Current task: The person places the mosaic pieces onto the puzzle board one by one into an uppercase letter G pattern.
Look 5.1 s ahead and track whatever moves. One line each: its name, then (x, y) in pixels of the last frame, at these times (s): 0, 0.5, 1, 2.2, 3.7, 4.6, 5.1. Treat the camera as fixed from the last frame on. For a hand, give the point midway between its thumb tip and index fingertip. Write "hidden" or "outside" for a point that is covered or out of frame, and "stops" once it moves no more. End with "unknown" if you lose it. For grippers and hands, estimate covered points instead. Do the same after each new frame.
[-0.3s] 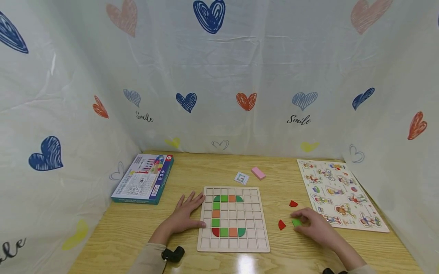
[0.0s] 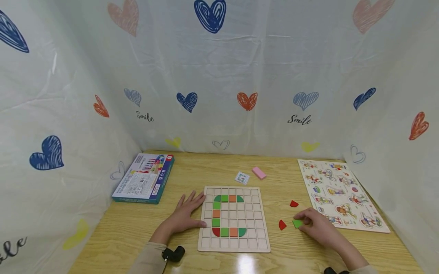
green square mosaic tile: (298, 224) (295, 221) (288, 218) (244, 223) stops
right hand: (296, 227) (293, 225) (288, 219) (242, 223) (256, 218) (278, 227) (278, 225)

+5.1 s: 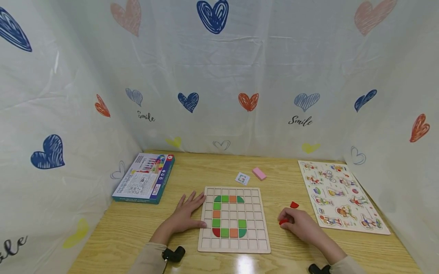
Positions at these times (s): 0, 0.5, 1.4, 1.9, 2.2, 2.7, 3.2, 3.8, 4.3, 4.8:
red quarter-circle mosaic tile: (283, 221) (280, 217) (265, 210) (249, 213) (242, 214) stops
right hand: (278, 226) (276, 222) (263, 212) (248, 213) (240, 214) (237, 217) (239, 216) (264, 211) (285, 205) (291, 209)

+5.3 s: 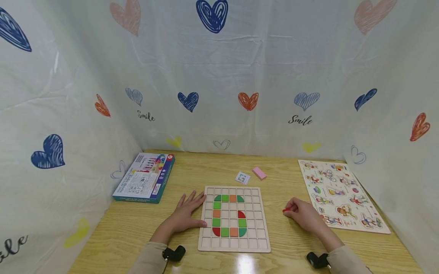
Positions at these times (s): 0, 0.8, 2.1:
red quarter-circle mosaic tile: (287, 209) (266, 209) (233, 213)
right hand: (285, 213) (264, 209) (230, 217)

